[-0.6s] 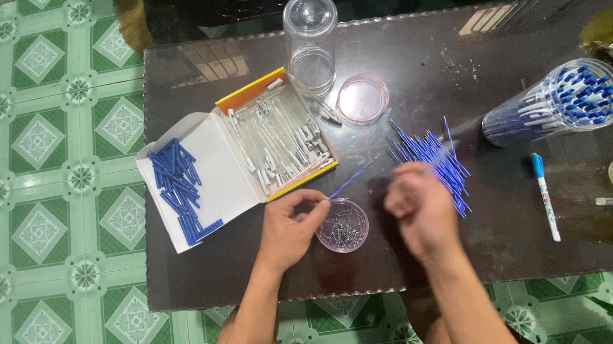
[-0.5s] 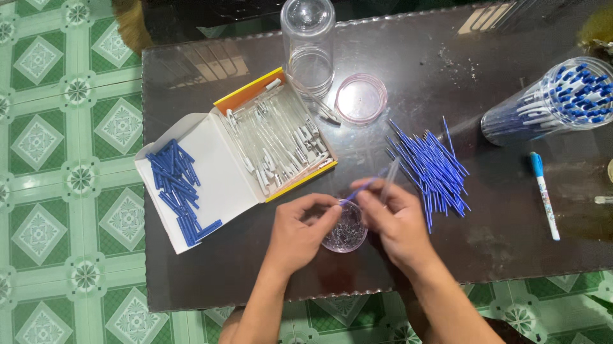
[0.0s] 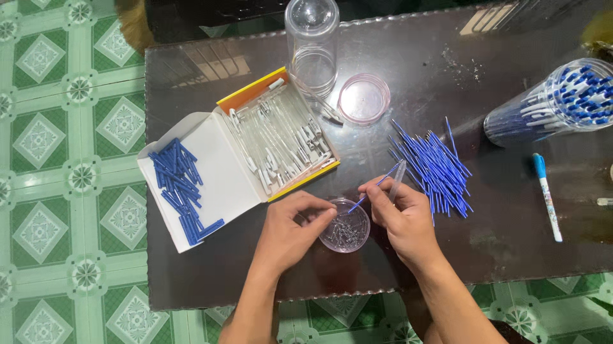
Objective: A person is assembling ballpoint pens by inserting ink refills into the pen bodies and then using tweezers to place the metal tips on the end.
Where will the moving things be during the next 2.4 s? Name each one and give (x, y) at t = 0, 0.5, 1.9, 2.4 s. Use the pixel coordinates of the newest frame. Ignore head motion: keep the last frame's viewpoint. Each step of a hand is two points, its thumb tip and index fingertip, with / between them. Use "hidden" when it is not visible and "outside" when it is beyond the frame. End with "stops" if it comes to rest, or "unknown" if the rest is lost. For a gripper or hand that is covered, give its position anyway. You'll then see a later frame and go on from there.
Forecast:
blue ink refill: (372, 188) (352, 192) (350, 196) (378, 179)
clear pen barrel with white clip: (396, 182) (373, 190) (386, 181) (420, 168)
left hand: (337, 214)/(336, 209) (344, 213)/(347, 207) (340, 206)/(325, 206) (183, 204)/(169, 204)
right hand: (371, 186)/(362, 193) (367, 191)/(348, 185) (350, 194)/(345, 186) (390, 173)/(387, 168)

